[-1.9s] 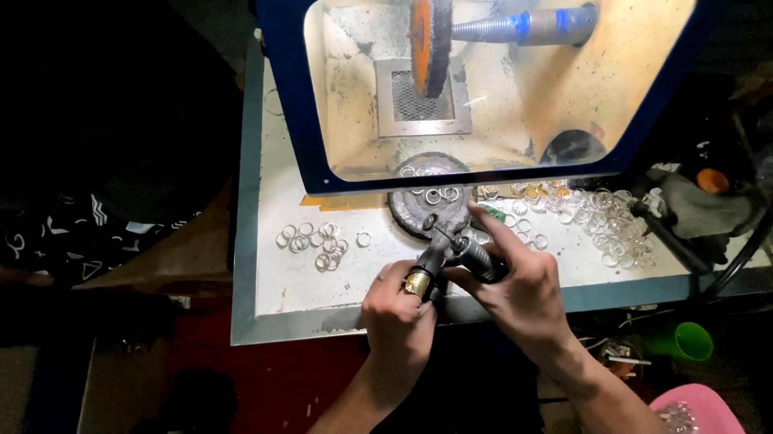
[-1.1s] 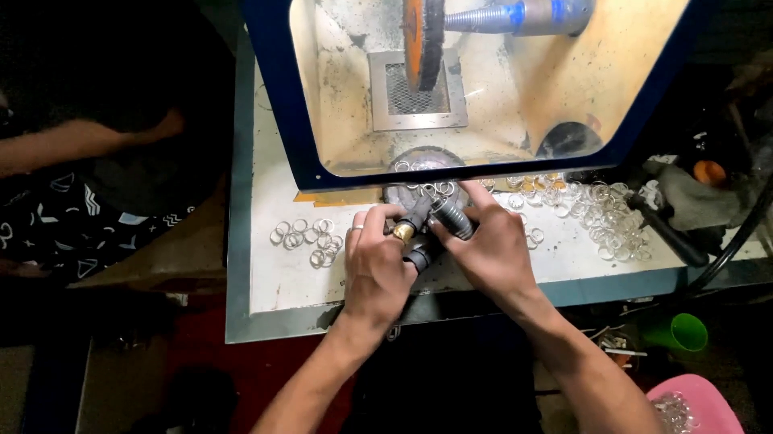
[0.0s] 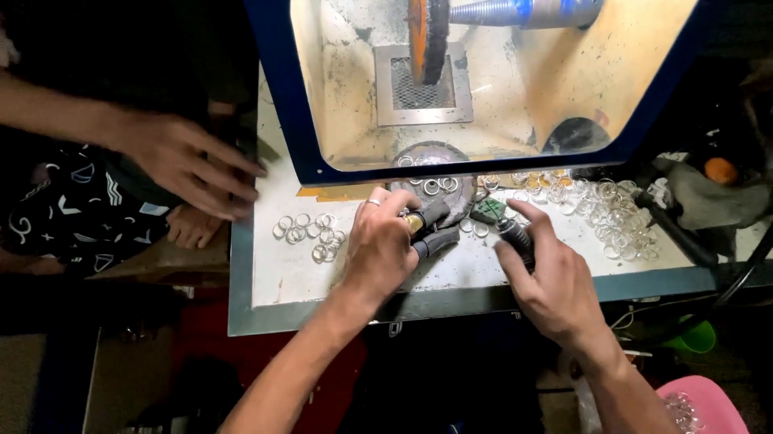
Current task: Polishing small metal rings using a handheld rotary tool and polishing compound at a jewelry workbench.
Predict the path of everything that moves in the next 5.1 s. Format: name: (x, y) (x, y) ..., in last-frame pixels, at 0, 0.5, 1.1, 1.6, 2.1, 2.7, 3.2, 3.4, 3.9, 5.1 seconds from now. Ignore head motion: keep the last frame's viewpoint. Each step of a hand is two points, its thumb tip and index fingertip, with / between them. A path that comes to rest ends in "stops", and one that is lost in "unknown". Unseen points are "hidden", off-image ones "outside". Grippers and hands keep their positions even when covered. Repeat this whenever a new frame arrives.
handheld rotary tool: (516, 236) (523, 238) (521, 238) (491, 253) (477, 245) stops
left hand: (403, 243)/(412, 242) (402, 245)/(419, 221) (402, 244)/(421, 219) (398, 229)/(417, 223) (397, 223)/(417, 216) (400, 227)/(417, 218) stops
right hand: (497, 243)/(509, 207) (511, 243)/(523, 218) (510, 244)/(520, 216) (484, 261)/(476, 219) (474, 256)/(464, 217) stops

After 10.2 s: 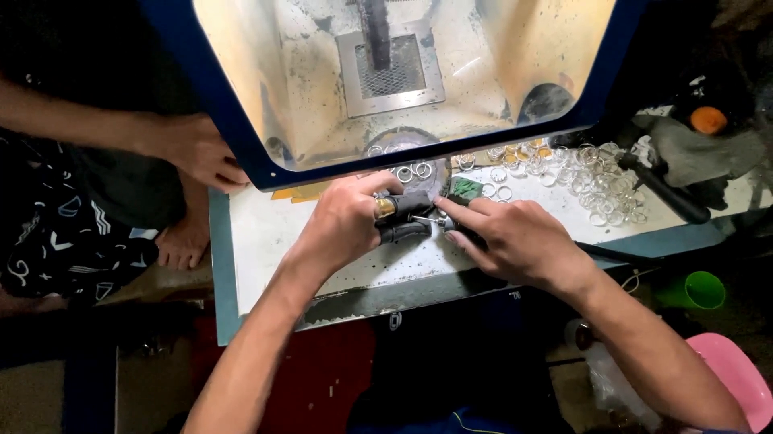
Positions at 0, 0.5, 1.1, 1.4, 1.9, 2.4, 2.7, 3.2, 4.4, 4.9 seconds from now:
handheld rotary tool: (458, 227) (459, 227) (457, 227) (458, 226) (457, 229) (503, 232) (517, 237) (519, 238) (506, 231) (431, 195)
small silver ring: (424, 218) (425, 218) (424, 217) (425, 216) (424, 218) (404, 232) (391, 242) (367, 258) stops
left hand: (382, 221)/(396, 210) (384, 220)/(396, 210) (383, 220)/(394, 211) (382, 221)/(393, 211) (382, 218)/(395, 211) (390, 218)/(396, 210) (380, 253)/(375, 241) (336, 278)/(324, 260) (361, 275)/(337, 252) (343, 288)/(323, 265)
right hand: (452, 236)/(437, 203) (452, 235)/(438, 203) (451, 236)/(436, 201) (451, 234)/(437, 200) (452, 237)/(437, 202) (498, 246)/(491, 202) (506, 252)/(505, 209) (505, 248)/(505, 209) (489, 245)/(492, 190) (426, 204)/(430, 151)

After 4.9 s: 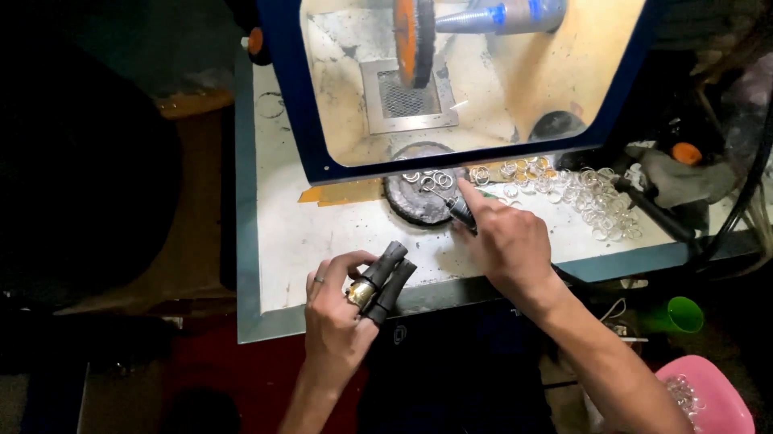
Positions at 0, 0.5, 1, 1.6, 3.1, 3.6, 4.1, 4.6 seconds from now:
handheld rotary tool: (463, 213) (461, 219) (445, 205) (459, 210) (521, 231) (507, 241) (480, 242) (477, 241)
small silver ring: (429, 184) (431, 191) hidden hidden hidden hidden (448, 233) (447, 232)
left hand: (383, 293)/(369, 268) (375, 298)/(371, 292) (394, 248)/(405, 247) (406, 245)/(413, 232) (407, 238)/(415, 230) (404, 230)/(419, 221) (397, 227)/(426, 220) (400, 227)/(428, 218)
right hand: (457, 222)/(464, 174) (451, 229)/(447, 193) (438, 216)/(445, 198) (445, 230)/(457, 162) (512, 233)/(517, 220) (500, 248)/(497, 215) (479, 250)/(468, 216) (476, 247)/(465, 216)

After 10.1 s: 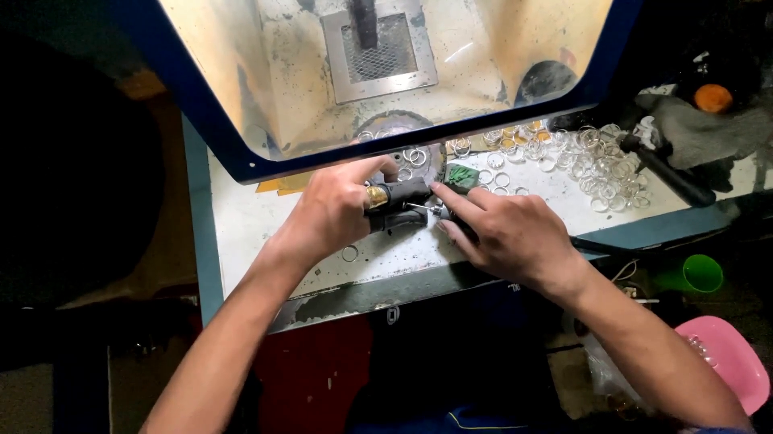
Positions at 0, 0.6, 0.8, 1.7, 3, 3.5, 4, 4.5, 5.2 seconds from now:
handheld rotary tool: (451, 217) (451, 217) (450, 217) (451, 217) (450, 216) (496, 218) (498, 224) (496, 222) (511, 211)
small silver ring: (419, 205) (418, 205) (418, 205) (419, 205) (418, 204) (398, 218) (379, 232) (361, 245) hidden
left hand: (354, 204)/(389, 188) (353, 203)/(386, 188) (355, 202)/(387, 191) (350, 204)/(384, 190) (361, 207)/(387, 190) (375, 200)/(390, 197) (337, 253)/(326, 239) (336, 266)/(324, 263) (244, 275)/(248, 236)
right hand: (448, 223)/(434, 185) (447, 226)/(436, 187) (447, 226)/(434, 189) (446, 224)/(434, 184) (449, 227)/(436, 186) (485, 230)/(485, 186) (483, 235)/(485, 188) (482, 236)/(482, 186) (490, 221)/(496, 174)

